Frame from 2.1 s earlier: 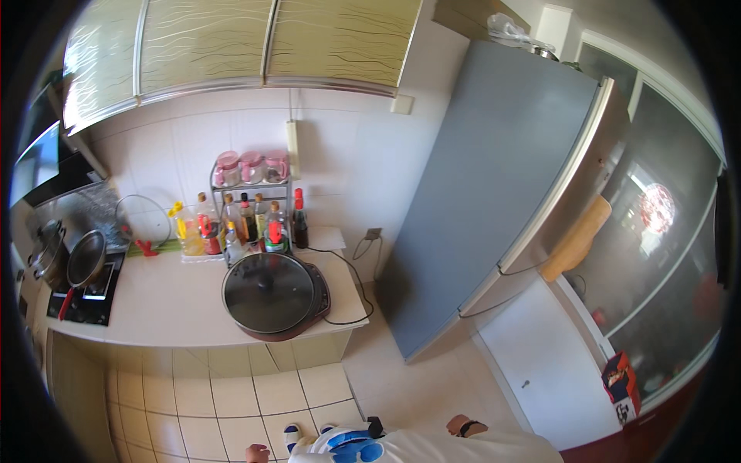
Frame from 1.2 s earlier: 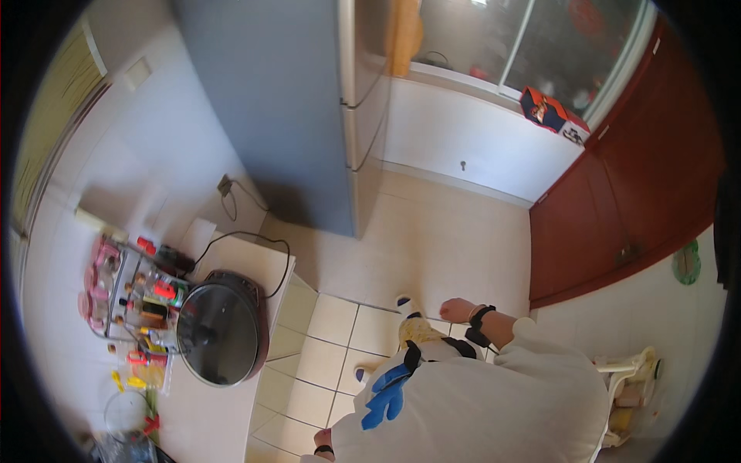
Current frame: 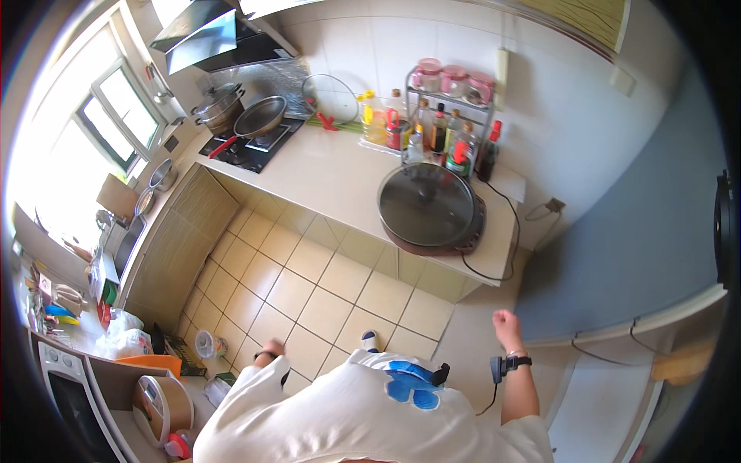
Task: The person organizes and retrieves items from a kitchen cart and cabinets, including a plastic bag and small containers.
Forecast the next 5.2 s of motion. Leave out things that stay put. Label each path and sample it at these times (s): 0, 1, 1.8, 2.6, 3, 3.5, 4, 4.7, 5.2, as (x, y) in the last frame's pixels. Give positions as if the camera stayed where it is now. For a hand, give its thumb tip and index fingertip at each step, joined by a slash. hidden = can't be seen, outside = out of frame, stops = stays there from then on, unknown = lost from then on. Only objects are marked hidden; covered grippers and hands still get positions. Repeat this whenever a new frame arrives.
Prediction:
olive patterned cabinet door, right-hinged: (567, 19) outside hidden (605, 13) stops
left hand: (280, 352)/(277, 351) (315, 286)/(315, 284) (344, 204)/(347, 202) (313, 225)/(315, 223) (315, 218)/(318, 216) (325, 203)/(327, 201) (311, 132)/(305, 125) unknown
right hand: (494, 315)/(495, 314) (482, 16)/(480, 2) (684, 178)/(700, 168) (443, 26)/outside (442, 28)/(444, 2) (318, 58)/(331, 20) (287, 77)/(295, 56) (292, 75)/(298, 54) (299, 72)/(307, 52)

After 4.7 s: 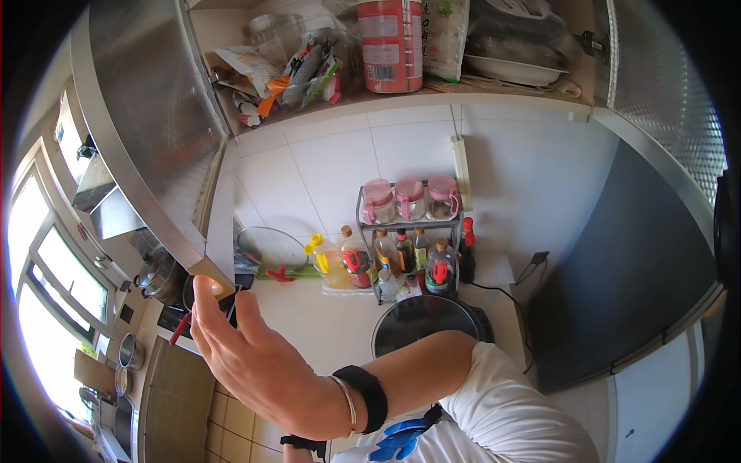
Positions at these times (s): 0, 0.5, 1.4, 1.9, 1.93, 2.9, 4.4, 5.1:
olive patterned cabinet door, left-hinged: (153, 122) (161, 108) (170, 103) (177, 94) (177, 94) (218, 75) (166, 168) (175, 143)
right hand: (225, 343)/(215, 306) (233, 341)/(227, 301) (246, 335)/(238, 294) (250, 328)/(250, 287) (250, 327)/(251, 287) (280, 300)/(276, 256) (228, 335)/(202, 304) (246, 327)/(224, 289)

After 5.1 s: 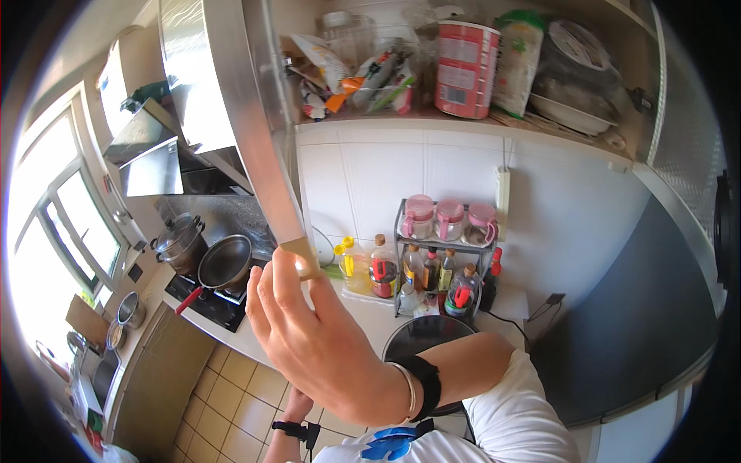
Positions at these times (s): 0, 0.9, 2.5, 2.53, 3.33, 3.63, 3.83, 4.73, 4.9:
olive patterned cabinet door, left-hinged: (257, 116) (374, 62) hidden hidden hidden hidden hidden hidden hidden
small clear glass shaker jar: hidden hidden hidden hidden (416, 313) (377, 334) (354, 341) (317, 349) (313, 351)
small round metal cap: hidden hidden hidden hidden (423, 309) (386, 326) (364, 334) (370, 368) (369, 360)
left hand: (321, 386)/(324, 384) (335, 391)/(337, 393) (283, 429)/(281, 424) (278, 429)/(276, 423) (306, 361)/(308, 352) (327, 344)/(321, 318) (334, 349)/(330, 317) (310, 357)/(307, 340) (305, 359)/(303, 344)
right hand: (285, 316)/(272, 275) (446, 176)/(451, 134) (415, 298)/(415, 278) (416, 300)/(417, 279) (408, 315)/(410, 299) (370, 334)/(369, 315) (349, 339)/(345, 319) (355, 373)/(367, 364) (354, 364)/(368, 356)

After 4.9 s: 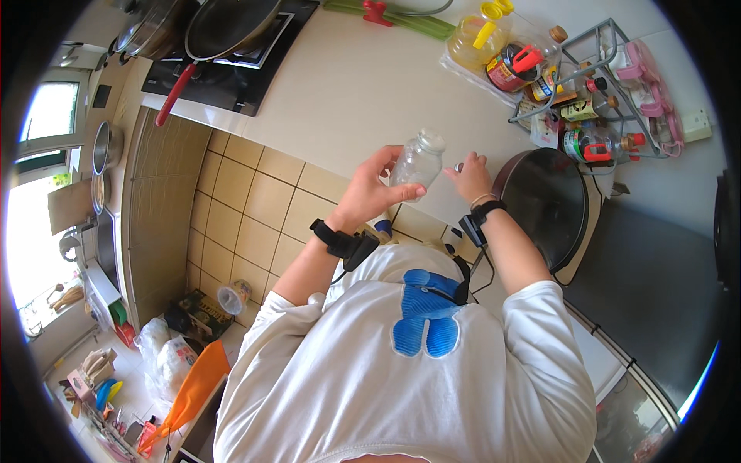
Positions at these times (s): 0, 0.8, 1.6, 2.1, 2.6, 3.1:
small clear glass shaker jar: (417, 163) (430, 181) (410, 174) (415, 167) (406, 160) (449, 202)
translucent plastic shaker insert: (432, 138) (464, 172) (452, 186) hidden hidden hidden
left hand: (423, 193)/(411, 156) (427, 208)/(419, 166) (415, 191)/(414, 153) (421, 182)/(418, 154) (410, 179)/(400, 144) (363, 130)/(378, 127)
right hand: (446, 173)/(465, 165) (472, 182)/(462, 158) (459, 182)/(452, 180) (467, 202)/(466, 194) unknown

